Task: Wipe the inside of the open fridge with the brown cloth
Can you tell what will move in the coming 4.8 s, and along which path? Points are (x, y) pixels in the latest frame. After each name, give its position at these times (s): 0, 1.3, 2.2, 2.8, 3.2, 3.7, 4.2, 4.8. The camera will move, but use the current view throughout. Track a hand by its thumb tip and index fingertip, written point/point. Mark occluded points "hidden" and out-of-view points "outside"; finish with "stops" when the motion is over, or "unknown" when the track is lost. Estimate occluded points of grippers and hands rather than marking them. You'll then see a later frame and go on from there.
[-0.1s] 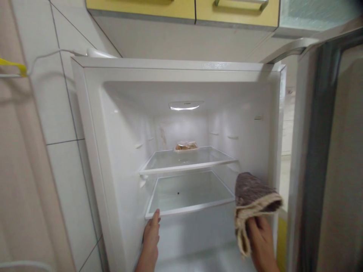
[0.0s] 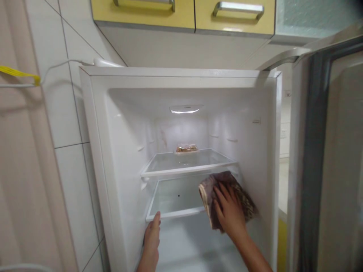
brown patterned cloth: (226, 198) (169, 196) (197, 185) (185, 191) (170, 204) (220, 200) (214, 187) (169, 191)
right hand: (218, 203)/(216, 192) (154, 194)/(161, 188) (188, 181)/(191, 177) (173, 191)/(179, 184) (158, 206)/(161, 195) (211, 199)/(210, 190) (204, 186)/(203, 179) (156, 191)/(160, 183)

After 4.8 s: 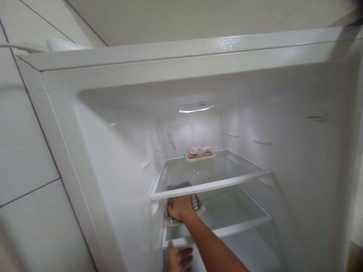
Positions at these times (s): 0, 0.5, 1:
brown patterned cloth: (183, 203) (215, 217) (235, 196)
right hand: (169, 205)/(172, 194) (206, 225)/(201, 207) (221, 194)/(219, 188)

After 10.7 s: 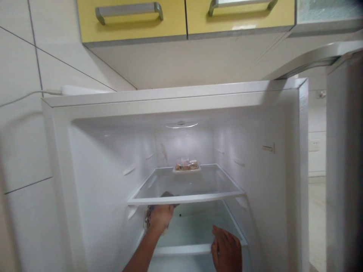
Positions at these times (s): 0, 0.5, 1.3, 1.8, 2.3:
brown patterned cloth: (159, 209) (161, 192) (192, 183) (170, 184) (206, 181)
left hand: (172, 207)/(173, 202) (162, 192)/(165, 188) (199, 180)/(192, 175) (175, 181)/(162, 178) (214, 183)/(211, 175)

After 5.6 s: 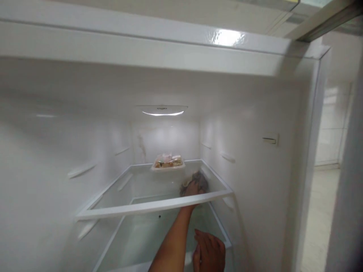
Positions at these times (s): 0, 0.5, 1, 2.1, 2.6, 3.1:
brown patterned cloth: (195, 186) (211, 197) (231, 235) hidden hidden (230, 225)
left hand: (203, 191)/(202, 184) (213, 187)/(216, 188) (248, 249)/(234, 211) unknown
right hand: (201, 246)/(194, 237) (201, 247)/(195, 236) outside unknown

